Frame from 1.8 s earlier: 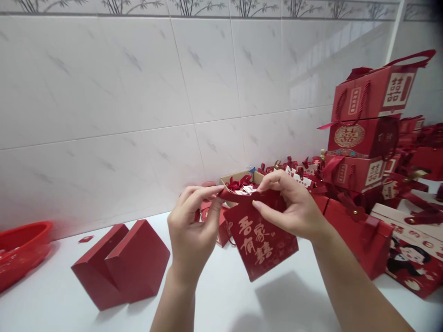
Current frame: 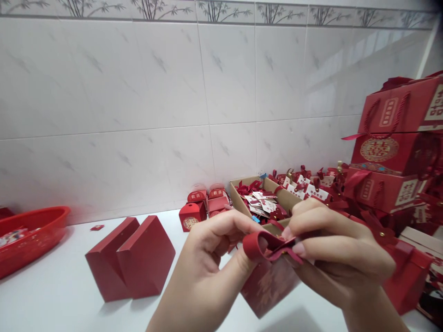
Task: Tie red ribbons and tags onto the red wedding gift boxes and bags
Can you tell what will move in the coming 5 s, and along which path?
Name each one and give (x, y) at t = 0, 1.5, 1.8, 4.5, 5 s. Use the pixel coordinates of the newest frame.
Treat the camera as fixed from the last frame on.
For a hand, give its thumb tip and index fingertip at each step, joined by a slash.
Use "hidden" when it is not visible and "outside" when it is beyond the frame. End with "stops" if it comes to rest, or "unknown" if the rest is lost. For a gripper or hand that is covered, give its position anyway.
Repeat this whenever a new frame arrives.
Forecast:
red gift box with gold characters: (269, 279) (272, 245) (263, 234) (334, 265) (334, 265)
short red ribbon handle: (259, 244) (263, 249) (242, 210) (338, 223) (338, 223)
plain red gift box: (147, 257) (147, 257) (147, 257) (153, 256) (223, 295)
left hand: (269, 248)/(273, 243) (258, 246)/(281, 230) (254, 220)/(244, 193) (152, 216)/(147, 216) (210, 246)/(223, 238)
right hand: (292, 248)/(295, 261) (284, 231)/(289, 231) (267, 218)/(269, 215) (323, 198)/(321, 193) (263, 215)/(267, 216)

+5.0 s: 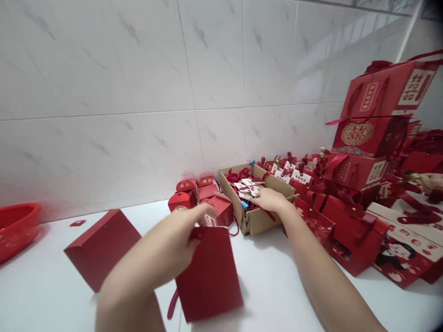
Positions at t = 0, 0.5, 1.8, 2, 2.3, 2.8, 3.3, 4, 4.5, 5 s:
plain red gift box: (210, 274) (256, 295) (248, 250) (248, 251) (248, 251) (247, 253) stops
white wedding couple tag: hidden hidden (260, 206) (262, 202) (259, 215) (248, 239) (244, 243) stops
left hand: (198, 232)/(211, 223) (233, 273)/(251, 277) (237, 238)/(246, 215) (236, 237)/(241, 213) (237, 232)/(237, 234) (221, 234)/(228, 221) (221, 231)/(225, 225) (239, 231)/(233, 233) (239, 232)/(233, 236) (234, 234)/(231, 237)
right hand: (251, 200)/(255, 201) (250, 191)/(253, 191) (271, 198)/(265, 200) (275, 196)/(270, 200) (269, 207)/(257, 215) (250, 228)/(237, 217) (248, 233)/(240, 238) (247, 237)/(254, 237) (248, 237)/(246, 238) (246, 238)/(248, 241)

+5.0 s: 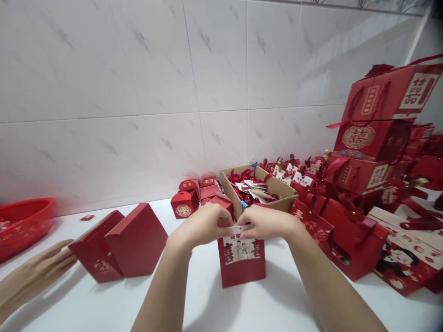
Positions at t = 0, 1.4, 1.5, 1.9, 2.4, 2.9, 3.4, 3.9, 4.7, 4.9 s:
red ribbon strap: hidden hidden hidden (256, 195) (259, 192) (249, 198) (252, 194) (253, 189) (289, 242) (284, 289)
left hand: (232, 232)/(229, 235) (238, 237)/(233, 242) (239, 237)/(233, 241) (240, 238)/(236, 241) (237, 232)/(232, 240) (239, 230)/(241, 212) (242, 211)/(238, 201) (242, 204)/(236, 198) (240, 226)/(249, 229) (247, 252)/(266, 260)
right hand: (244, 237)/(245, 240) (256, 206)/(250, 200) (255, 206)/(249, 201) (258, 195)/(252, 195) (272, 172)/(273, 168) (258, 178)/(265, 179) (261, 176)/(267, 176) (271, 172)/(278, 171) (341, 180)/(312, 198) (270, 243)/(260, 231)

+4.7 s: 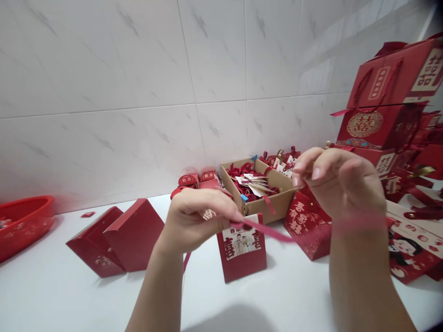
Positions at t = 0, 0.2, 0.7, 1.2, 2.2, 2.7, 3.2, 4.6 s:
red ribbon strap: (291, 237) (286, 288) (279, 289) (280, 291) (277, 195) (277, 194) (284, 184) (247, 215)
left hand: (238, 220)/(248, 224) (245, 248)/(266, 257) (251, 250)/(263, 261) (236, 233)/(242, 238) (238, 204)/(233, 203) (239, 201)/(233, 162) (247, 198)/(215, 153) (236, 226)/(229, 232)
right hand: (349, 168)/(316, 189) (270, 238)/(260, 225) (263, 241)/(255, 245) (244, 226)/(247, 233) (242, 212)/(237, 195) (242, 197)/(238, 196) (250, 208)/(242, 196) (256, 219)/(259, 226)

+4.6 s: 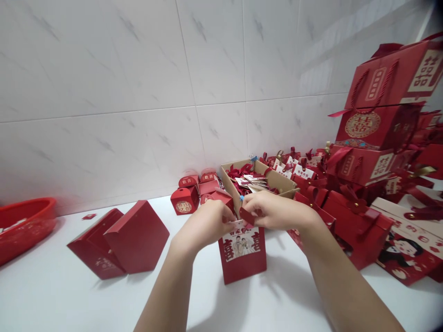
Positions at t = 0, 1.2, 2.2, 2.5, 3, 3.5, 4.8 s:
plain red gift box: (243, 250) (243, 250) (239, 253) (238, 254) (238, 256) (232, 248) (205, 256)
white wedding couple tag: (242, 241) (242, 241) (239, 245) (239, 246) (240, 248) (230, 236) (220, 242)
red ribbon strap: (246, 216) (245, 217) (239, 216) (235, 206) (236, 205) (224, 203) (232, 203)
left hand: (235, 227)/(228, 233) (236, 228)/(238, 231) (235, 230)/(231, 235) (232, 232)/(228, 240) (235, 239)/(228, 239) (215, 207)/(223, 198) (225, 203)/(225, 199)
right hand: (255, 219)/(258, 227) (253, 223)/(248, 231) (244, 231)/(242, 233) (247, 228)/(242, 232) (244, 229)/(237, 229) (233, 222)/(240, 221) (242, 211)/(232, 221)

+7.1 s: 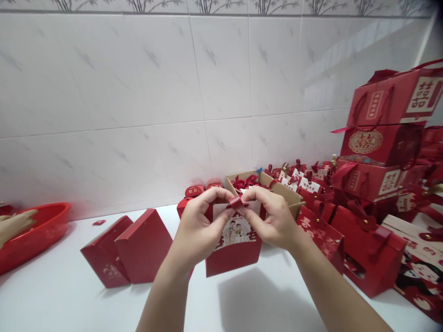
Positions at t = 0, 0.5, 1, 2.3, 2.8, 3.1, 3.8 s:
plain red gift box: (234, 242) (238, 248) (246, 250) (298, 261) stops
plain red gift box: (144, 246) (144, 246) (144, 246) (158, 243) (224, 256) (226, 258) (228, 270)
white wedding couple tag: (235, 228) (239, 231) (246, 236) (294, 247) stops
red ribbon strap: (237, 203) (237, 197) (244, 205) hidden hidden (295, 222) hidden
white wedding couple tag: hidden hidden hidden hidden hidden (265, 172) (250, 202)
left hand: (234, 206)/(236, 204) (238, 209)/(238, 199) (223, 217)/(223, 185) (154, 221)/(151, 202) (226, 227)/(228, 197) (233, 229)/(239, 215) (239, 224)/(236, 233)
right hand: (242, 209)/(240, 206) (242, 209)/(243, 208) (251, 218)/(258, 222) (249, 188)/(254, 187) (253, 184)/(259, 183) (283, 166)/(281, 167) (265, 202)/(255, 182)

